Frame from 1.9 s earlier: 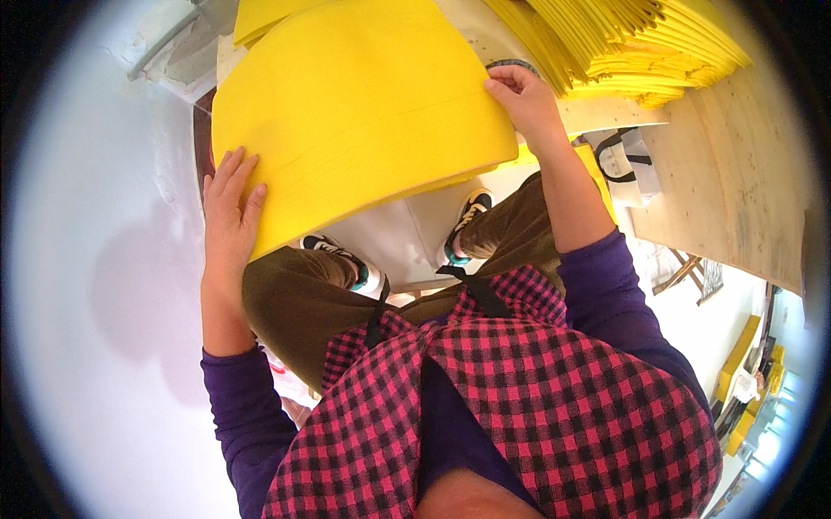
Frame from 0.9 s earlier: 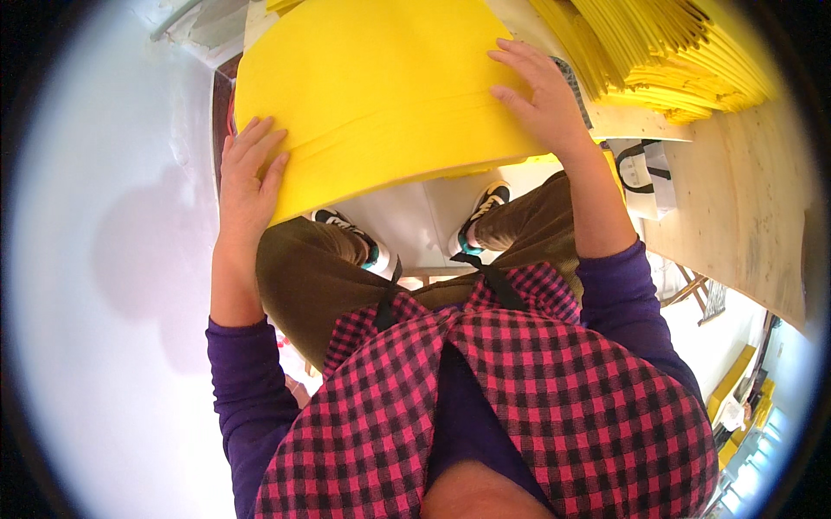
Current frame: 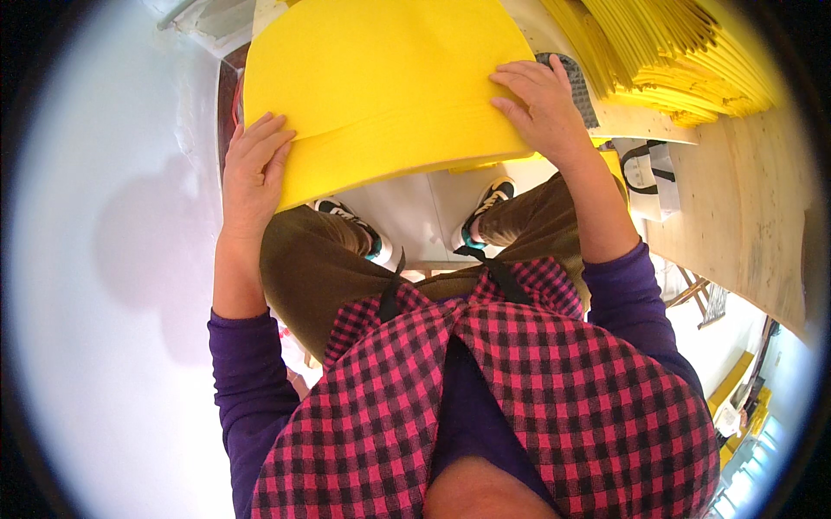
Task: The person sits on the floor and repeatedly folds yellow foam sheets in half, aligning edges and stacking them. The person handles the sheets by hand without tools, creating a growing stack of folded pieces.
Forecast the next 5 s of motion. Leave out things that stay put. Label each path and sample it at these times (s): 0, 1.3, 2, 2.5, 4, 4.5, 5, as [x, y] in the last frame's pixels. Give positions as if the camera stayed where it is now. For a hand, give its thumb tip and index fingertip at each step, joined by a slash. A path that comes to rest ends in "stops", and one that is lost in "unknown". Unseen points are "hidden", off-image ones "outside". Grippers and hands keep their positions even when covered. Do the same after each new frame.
stack of large yellow sheets: [387, 80] [388, 83] [389, 83] [390, 83] [392, 84] [397, 84] [418, 70]
left hand: [284, 143]/[289, 131] [328, 137]/[333, 117] [331, 140]/[334, 121] unknown
right hand: [498, 100]/[499, 76] [476, 103]/[477, 90] [476, 102]/[477, 95] [476, 106]/[479, 98] [560, 87]/[543, 72] [554, 95]/[565, 75] [549, 106]/[548, 97]

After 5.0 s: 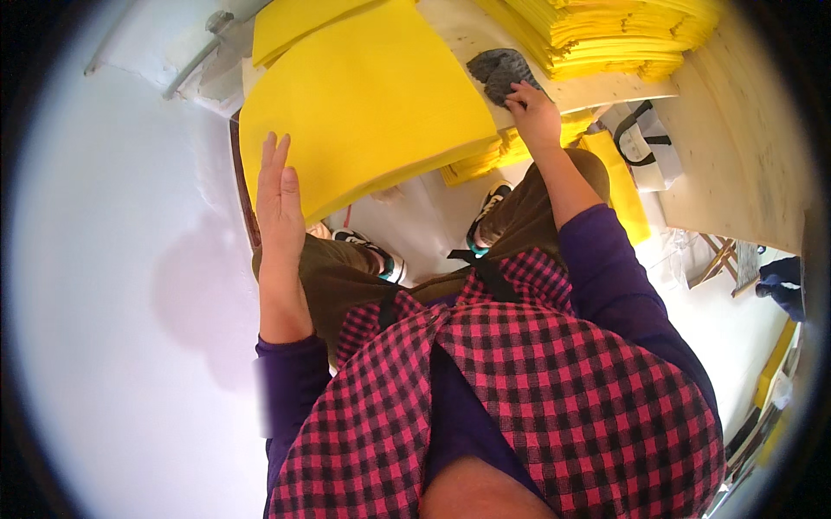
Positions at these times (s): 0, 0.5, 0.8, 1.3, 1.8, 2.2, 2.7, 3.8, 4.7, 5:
left hand: [288, 167]/[285, 138] [335, 144]/[337, 120] [408, 83]/[410, 70] [417, 101]/[421, 88] [427, 113]/[428, 92] [429, 113]/[431, 93] [432, 112]/[433, 93] [431, 112]/[435, 93] [436, 116]/[434, 95] [423, 108]/[421, 95]
right hand: [508, 101]/[507, 93] [519, 98]/[515, 93] [496, 79]/[485, 76] [464, 116]/[464, 92] [465, 117]/[465, 94] [469, 116]/[466, 96] [472, 111]/[466, 93] [474, 107]/[468, 89] [463, 85]/[460, 79] [489, 76]/[489, 72]

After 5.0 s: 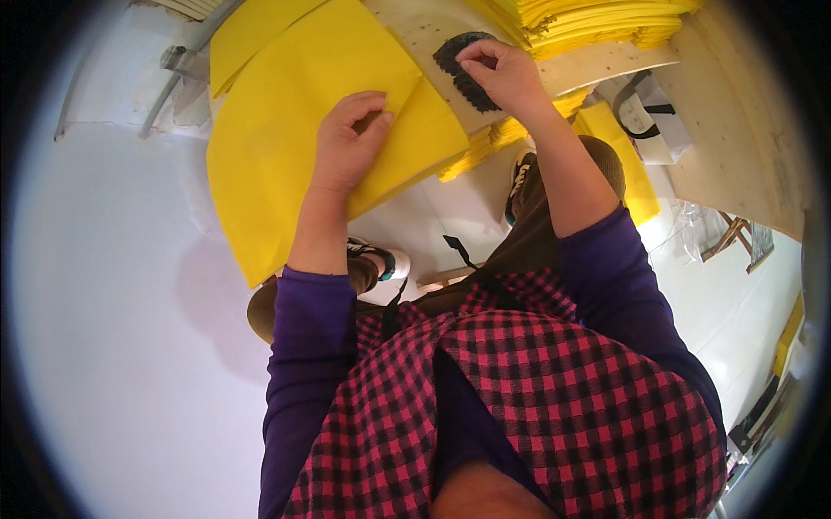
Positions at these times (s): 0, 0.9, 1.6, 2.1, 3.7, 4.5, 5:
left hand: [388, 118]/[383, 103] [379, 112]/[376, 103] [385, 113]/[383, 102] [388, 119]/[384, 104] [386, 118]/[372, 76] stops
right hand: [458, 68]/[458, 62] [458, 88]/[455, 80] [418, 96]/[431, 77] [412, 82]/[426, 74] [426, 101]/[428, 98] [430, 92]/[427, 83] [436, 109]/[437, 102]

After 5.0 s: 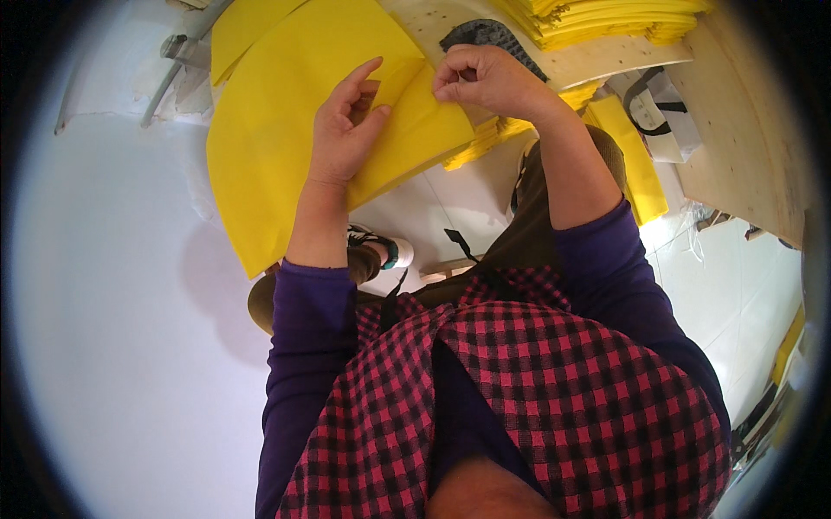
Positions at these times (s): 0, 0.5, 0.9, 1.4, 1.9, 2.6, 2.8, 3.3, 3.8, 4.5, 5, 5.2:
stack of large yellow sheets: [314, 119] [315, 118] [315, 121] [324, 98] [315, 81] [335, 73] [317, 99] [315, 109] [312, 117] [315, 130] stops
left hand: [386, 112]/[378, 65] [393, 113]/[383, 66] [385, 111]/[376, 67] [381, 114]/[376, 73] [375, 107]/[369, 75] [363, 99]/[361, 77] [364, 103]/[359, 78] [381, 105]/[375, 72] [384, 103]/[382, 69] stops
right hand: [441, 97]/[442, 90] [420, 75]/[421, 63] [447, 107]/[444, 96] [423, 98]/[422, 87] [392, 86]/[396, 85] [563, 161]/[577, 152] [556, 160]/[571, 156] [545, 146]/[551, 135] [500, 84]/[511, 80] [453, 112]/[446, 96] [441, 96]/[441, 91] [437, 91]/[438, 86]

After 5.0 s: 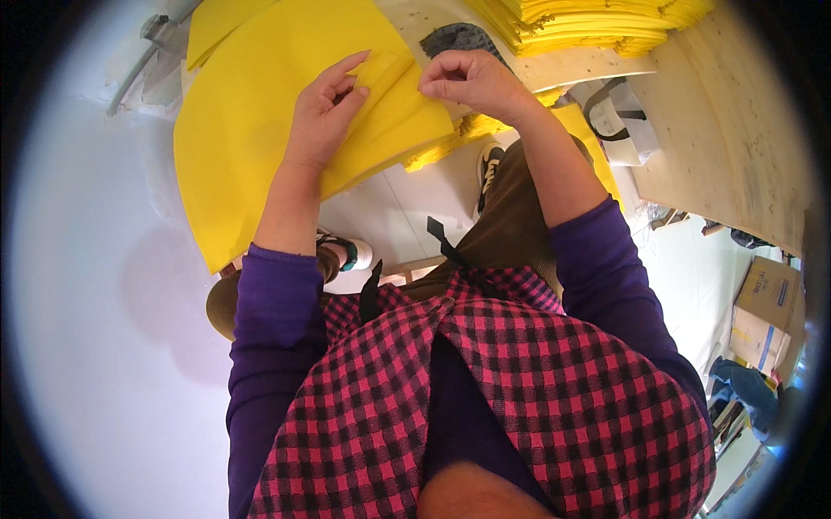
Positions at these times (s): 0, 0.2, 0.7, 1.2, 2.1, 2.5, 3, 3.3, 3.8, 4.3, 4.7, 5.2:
stack of large yellow sheets: [295, 117] [294, 115] [292, 111] [290, 111] [306, 101] [299, 95] [297, 95] [301, 97] [292, 110] [292, 112] [293, 108] [300, 96]
left hand: [367, 90]/[367, 57] [366, 91]/[368, 57] [368, 89]/[371, 55] [378, 93]/[373, 55] [349, 98]/[352, 49] [353, 92]/[357, 41] [345, 93]/[353, 48] [353, 92]/[356, 46] [363, 94]/[362, 46] [364, 94]/[362, 46] [361, 97]/[360, 48] [345, 96]/[353, 53]
right hand: [423, 91]/[422, 87] [420, 86]/[420, 82] [413, 76]/[410, 72] [400, 66]/[398, 69] [455, 62]/[449, 73] [521, 118]/[527, 116] [520, 142]/[517, 133] [527, 137]/[528, 130] [464, 106]/[466, 99] [466, 78]/[474, 77] [466, 74]/[466, 71] [409, 108]/[411, 97]

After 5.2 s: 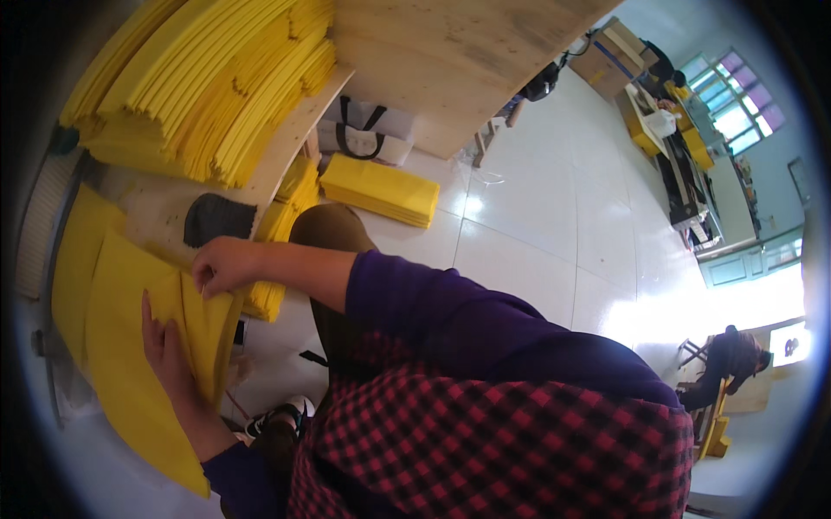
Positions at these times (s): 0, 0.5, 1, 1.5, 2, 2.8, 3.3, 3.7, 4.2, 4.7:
stack of large yellow sheets: [149, 350] [150, 346] [148, 351] [154, 369] stops
left hand: [171, 328]/[152, 295] [167, 326]/[151, 294] [174, 323]/[151, 293] [177, 316]/[155, 286] [177, 317]/[154, 286] [178, 317]/[152, 285] [179, 316]/[153, 284] [179, 317]/[153, 285] [184, 315]/[151, 285] [187, 322]/[147, 286]
right hand: [209, 299]/[205, 290] [190, 298]/[186, 289] [199, 289]/[191, 284] [194, 289]/[188, 283] [208, 283]/[195, 268] [220, 234]/[220, 226] [215, 251]/[211, 246] [214, 279]/[211, 274] [187, 275]/[189, 268] [177, 271]/[178, 262]

